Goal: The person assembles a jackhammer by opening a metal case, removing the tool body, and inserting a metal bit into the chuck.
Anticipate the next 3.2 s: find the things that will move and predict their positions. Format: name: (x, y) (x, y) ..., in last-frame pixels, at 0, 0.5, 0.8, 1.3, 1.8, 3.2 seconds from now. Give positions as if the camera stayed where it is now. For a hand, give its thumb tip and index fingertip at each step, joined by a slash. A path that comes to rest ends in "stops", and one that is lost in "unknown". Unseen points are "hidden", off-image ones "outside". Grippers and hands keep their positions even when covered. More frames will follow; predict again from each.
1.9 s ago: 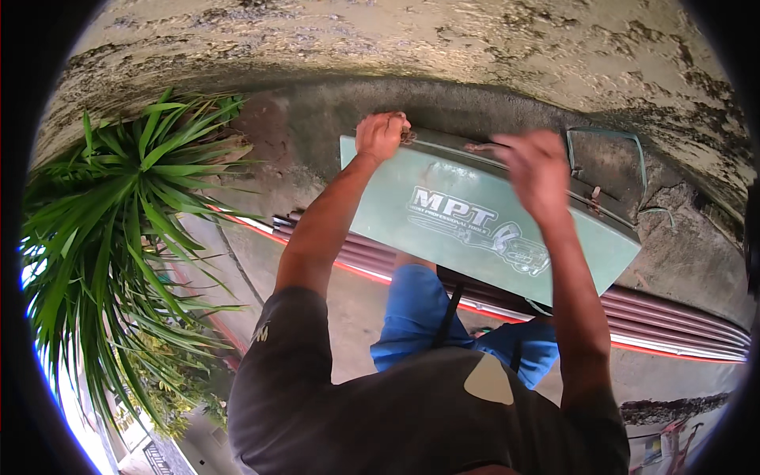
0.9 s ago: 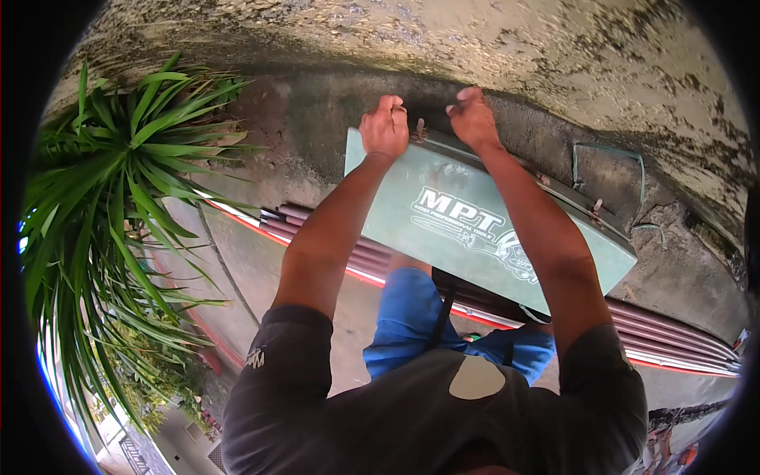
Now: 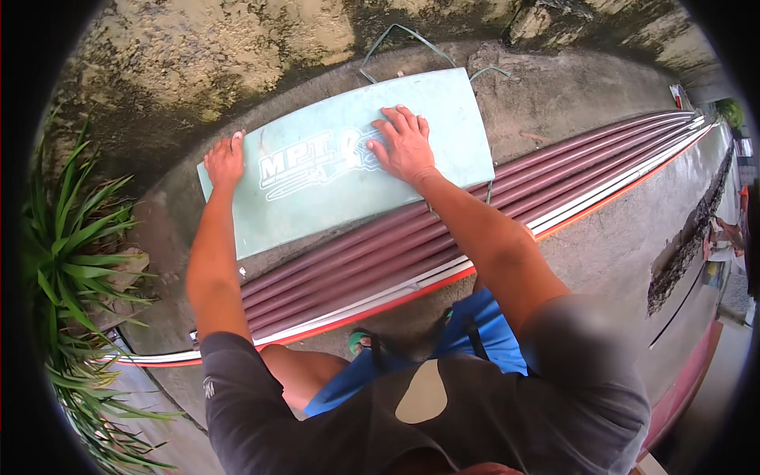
green metal tool case: (344, 160) (341, 173) (336, 233) (352, 234) (347, 226) (364, 212)
black power cord: hidden hidden (422, 168) (422, 168) (422, 168) (577, 321)
left hand: (240, 134)/(231, 141) (222, 170)/(202, 165) (275, 325)/(230, 311) (295, 343)/(271, 335) (325, 339)/(314, 330) (331, 331)/(321, 315)
right hand: (370, 144)/(376, 124) (396, 167)/(406, 148) (532, 244)/(512, 232) (546, 240)/(544, 234) (484, 238)/(492, 217) (589, 324)/(586, 329)

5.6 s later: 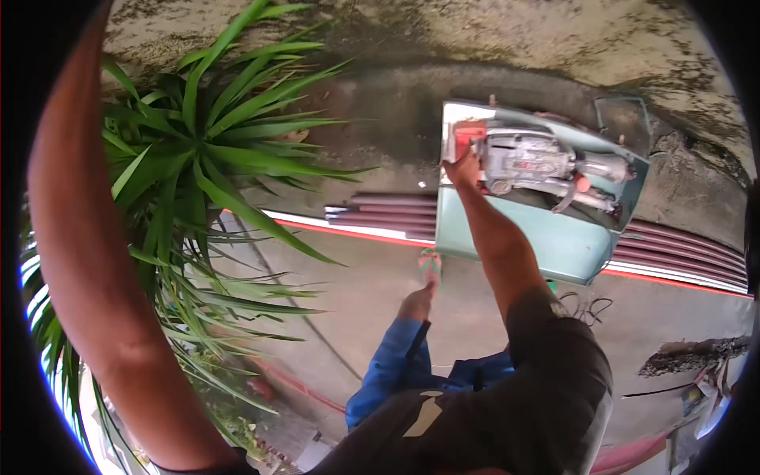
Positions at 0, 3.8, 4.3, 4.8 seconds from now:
grey jackhammer with red handle: (532, 157) (627, 471) (585, 438) (583, 431)
right hand: (442, 161)/(467, 144) outside/(579, 471) (557, 429)/(559, 429) (566, 415)/(567, 414)

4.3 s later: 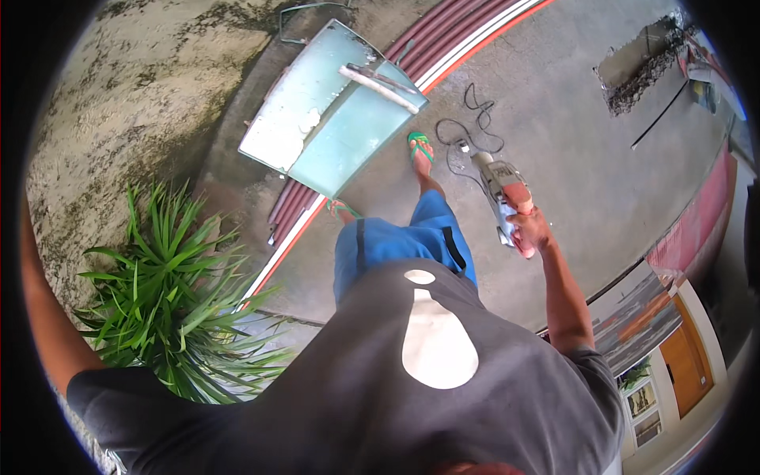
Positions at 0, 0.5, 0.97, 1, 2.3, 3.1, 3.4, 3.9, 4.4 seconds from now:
grey jackhammer with red handle: (503, 196) (514, 191) (506, 209) (506, 210) (497, 234) (495, 228) (497, 227) (498, 231) (500, 234)
right hand: (509, 218)/(514, 216) (520, 201)/(522, 199) (518, 222)/(518, 220) (518, 223)/(518, 221) (522, 238)/(523, 238) (524, 238)/(525, 237) (522, 243)/(521, 245) (525, 255)/(525, 256) (523, 259)/(527, 260)

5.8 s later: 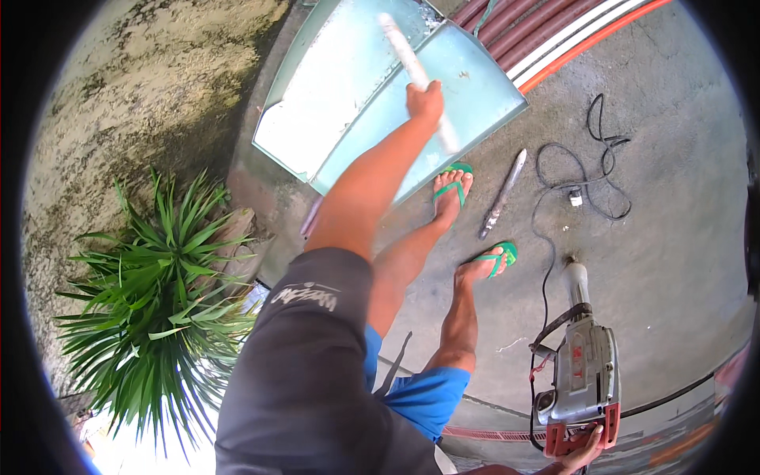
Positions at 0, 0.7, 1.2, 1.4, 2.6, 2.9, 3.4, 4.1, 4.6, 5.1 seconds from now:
green metal tool case: (382, 95) (382, 95) (382, 116) (382, 111) (332, 81) stops
grey jackhammer with red handle: (584, 368) (588, 369) (588, 365) (587, 366) (584, 379) (587, 390) (573, 371) (586, 362) (578, 373) (590, 378)
white wrapped chisel bit: (418, 81) (365, 70) (365, 70) (365, 70) hidden hidden hidden hidden hidden hidden
left hand: (438, 81)/(419, 85) (404, 146)/(394, 131) (438, 176)/(432, 172) (418, 190)/(414, 184) (434, 256)/(432, 235) (468, 306)/(468, 288) (507, 385)/(506, 356) (556, 379)/(562, 362) (559, 401)/(567, 391) (571, 396)/(570, 386)
right hand: (603, 428)/(607, 421) (609, 424)/(611, 418) (615, 422)/(616, 417) (614, 419)/(614, 414) (590, 415)/(596, 404) (595, 414)/(612, 396) (590, 362)/(597, 353) (593, 374)/(596, 364) (593, 383)/(589, 376) (601, 382)/(600, 375)

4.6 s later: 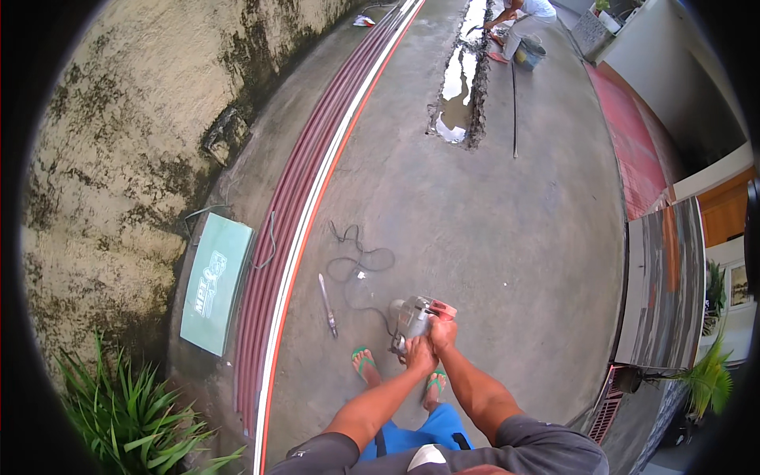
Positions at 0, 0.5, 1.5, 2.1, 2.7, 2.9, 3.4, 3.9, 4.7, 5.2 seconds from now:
grey jackhammer with red handle: (417, 322) (433, 318) (426, 320) (420, 318) (429, 317) (428, 319) (422, 317) stops
right hand: (431, 315)/(433, 319) (437, 310)/(440, 313) (427, 317)/(429, 315) (420, 316)/(422, 314) (433, 312)/(434, 315) (434, 313)/(434, 315) (423, 313)/(424, 311) (418, 312)/(420, 310) (421, 317)/(424, 319) (421, 315)/(424, 317)

